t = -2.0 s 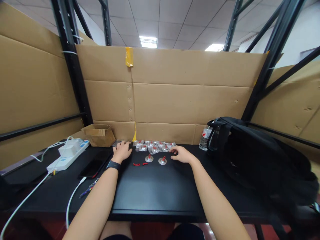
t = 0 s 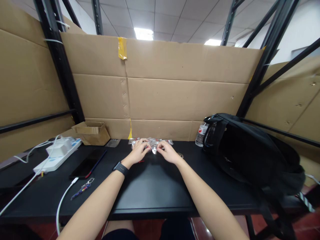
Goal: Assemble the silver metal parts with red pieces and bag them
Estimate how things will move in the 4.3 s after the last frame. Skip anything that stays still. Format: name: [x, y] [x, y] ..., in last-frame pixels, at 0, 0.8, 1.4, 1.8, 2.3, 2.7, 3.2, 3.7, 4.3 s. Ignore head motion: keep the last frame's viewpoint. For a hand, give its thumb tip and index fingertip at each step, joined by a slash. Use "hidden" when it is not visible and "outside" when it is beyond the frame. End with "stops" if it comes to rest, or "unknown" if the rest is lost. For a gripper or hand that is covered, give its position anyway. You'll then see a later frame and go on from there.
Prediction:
silver metal disc with red piece: [154, 150] [154, 145] [164, 141] [165, 142] [164, 149] [164, 150] [169, 149] [167, 155] [163, 156]
small clear plastic bag: hidden hidden [151, 145] [151, 147] [159, 159] [159, 161] [160, 162] [158, 158] [158, 159]
left hand: [149, 148]/[150, 149] [153, 146]/[153, 147] [150, 150]/[148, 145] [147, 152]/[148, 152] [154, 162]/[155, 161] [154, 171]/[154, 167] [155, 168]/[158, 167] [156, 170]/[162, 165] [153, 170]/[162, 166]
right hand: [158, 150]/[158, 150] [155, 146]/[156, 141] [160, 146]/[163, 139] [162, 146]/[164, 139] [158, 154]/[159, 150] [158, 156]/[159, 152] [164, 159]/[166, 153] [165, 166]/[165, 158] [163, 163]/[162, 157]

